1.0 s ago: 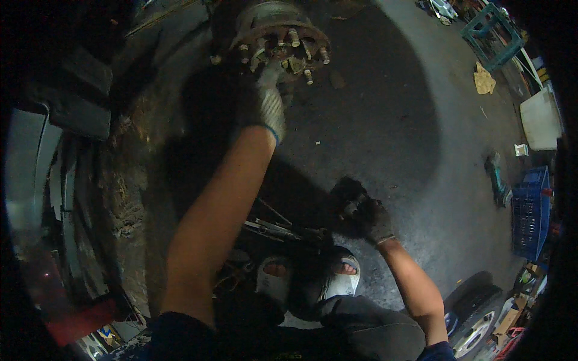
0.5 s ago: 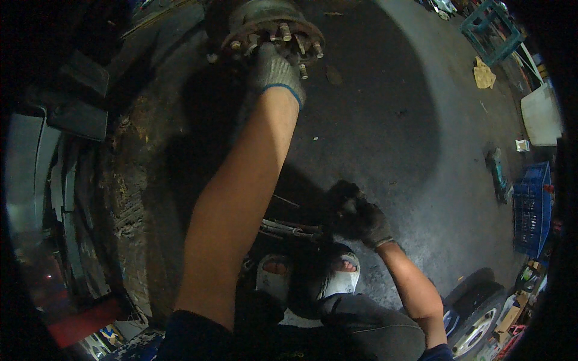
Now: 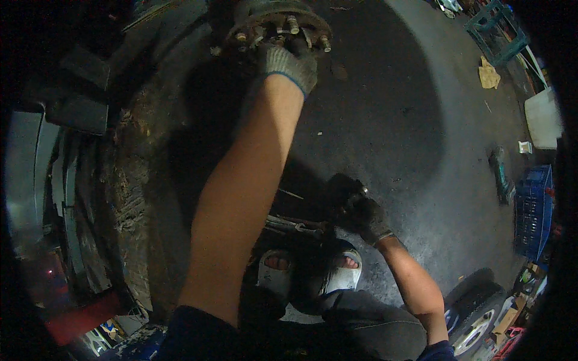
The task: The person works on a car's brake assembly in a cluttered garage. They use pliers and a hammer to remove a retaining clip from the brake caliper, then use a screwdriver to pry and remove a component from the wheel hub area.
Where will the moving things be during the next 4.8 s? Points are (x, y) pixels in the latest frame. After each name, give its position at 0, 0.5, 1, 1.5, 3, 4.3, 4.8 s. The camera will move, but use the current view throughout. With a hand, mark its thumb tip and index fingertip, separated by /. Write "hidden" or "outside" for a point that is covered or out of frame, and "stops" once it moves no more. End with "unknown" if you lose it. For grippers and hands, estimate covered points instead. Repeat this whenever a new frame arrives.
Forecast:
long screwdriver with black handle: hidden hidden hidden hidden hidden (359, 107) (358, 87)
ball-peen hammer with dark handle: (359, 199) (359, 199) (359, 197) (358, 197) (372, 222) stops
left hand: (294, 65)/(290, 49) (296, 64)/(291, 48) (296, 64)/(289, 48) (299, 62)/(289, 47) (292, 50)/(280, 54) (312, 95)/(312, 96) (325, 61)/(329, 66)
right hand: (346, 213)/(351, 207) (347, 212)/(349, 198) (342, 215)/(348, 203) (346, 214)/(345, 202) (321, 221)/(323, 212) (385, 149)/(388, 128) (388, 125)/(388, 97)

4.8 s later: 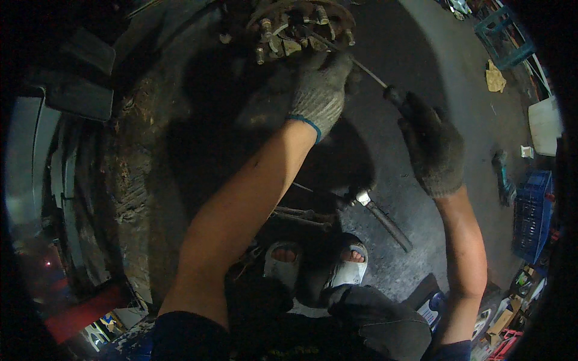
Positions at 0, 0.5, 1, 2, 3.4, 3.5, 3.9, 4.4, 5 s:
long screwdriver with black handle: (381, 84) (384, 71) (373, 58) (389, 51) (358, 154) (358, 152) (358, 155) (358, 164) (334, 194)
left hand: (350, 55)/(352, 60) (359, 58)/(347, 49) (421, 98)/(431, 49) (430, 63)/(428, 52) (306, 42)/(290, 37) (291, 44)/(278, 36) (280, 44)/(273, 32) (287, 43)/(279, 28) (323, 252)/(330, 240)
right hand: (408, 123)/(410, 95) (421, 109)/(415, 80) (437, 101)/(441, 60) (464, 62)/(470, 35) (363, 186)/(362, 178) (366, 179)/(363, 164) (361, 179)/(362, 163) (351, 192)/(361, 166) (336, 219)/(336, 205)

